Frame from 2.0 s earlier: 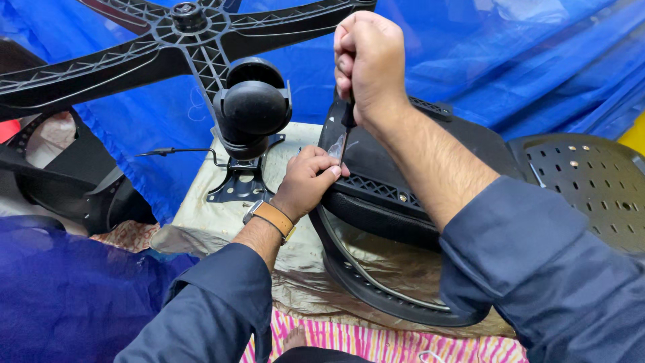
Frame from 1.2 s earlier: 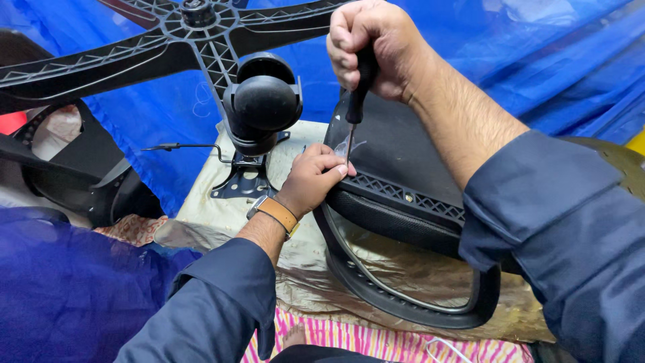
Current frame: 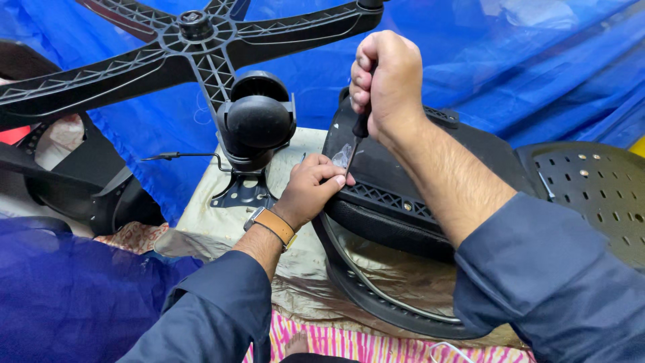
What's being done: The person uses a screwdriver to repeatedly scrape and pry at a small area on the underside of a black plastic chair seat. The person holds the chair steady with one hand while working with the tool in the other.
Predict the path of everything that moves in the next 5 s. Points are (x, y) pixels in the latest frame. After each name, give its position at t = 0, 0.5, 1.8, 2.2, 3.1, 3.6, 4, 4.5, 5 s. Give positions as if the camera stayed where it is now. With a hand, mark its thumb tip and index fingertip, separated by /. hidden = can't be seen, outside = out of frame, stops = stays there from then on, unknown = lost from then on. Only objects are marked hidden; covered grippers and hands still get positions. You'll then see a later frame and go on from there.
black-handled screwdriver: (362, 121) (364, 114) (359, 113) (346, 125) (364, 117) (365, 112) (372, 117) (357, 110) (356, 113)
right hand: (372, 44)/(370, 66) (368, 38)/(362, 42) (361, 39)/(361, 59) (345, 44)/(345, 69) (376, 40)/(370, 51) (366, 48)/(362, 55) (386, 43)/(377, 52) (360, 68)/(339, 46) (342, 78)/(343, 66)

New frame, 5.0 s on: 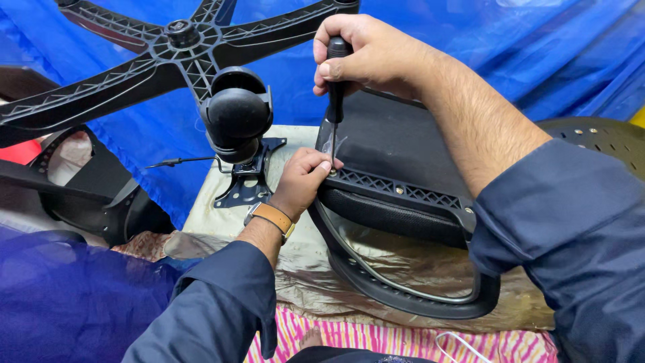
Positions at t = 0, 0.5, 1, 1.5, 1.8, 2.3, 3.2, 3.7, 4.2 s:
black-handled screwdriver: (336, 104) (339, 101) (339, 101) (340, 101) (361, 104) (349, 107) (336, 106) (337, 102) (335, 100)
right hand: (318, 72)/(319, 60) (319, 61)/(330, 56) (305, 64)/(345, 50) (323, 54)/(330, 58) (370, 32)/(373, 55) (350, 38)/(363, 64) (321, 46)/(301, 40) (322, 29)/(326, 45) (329, 38)/(312, 25)

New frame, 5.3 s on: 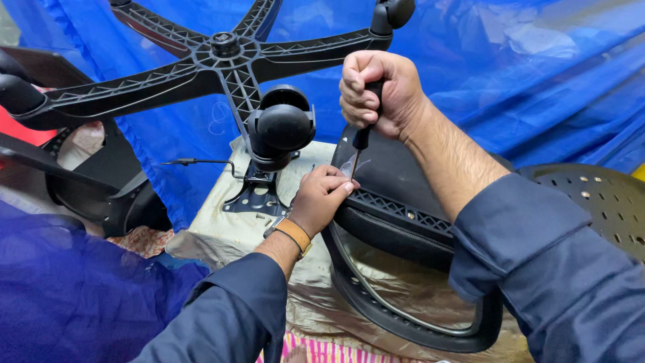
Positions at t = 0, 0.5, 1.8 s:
right hand: (360, 71)/(358, 82) (361, 62)/(352, 69) (375, 91)/(360, 108)

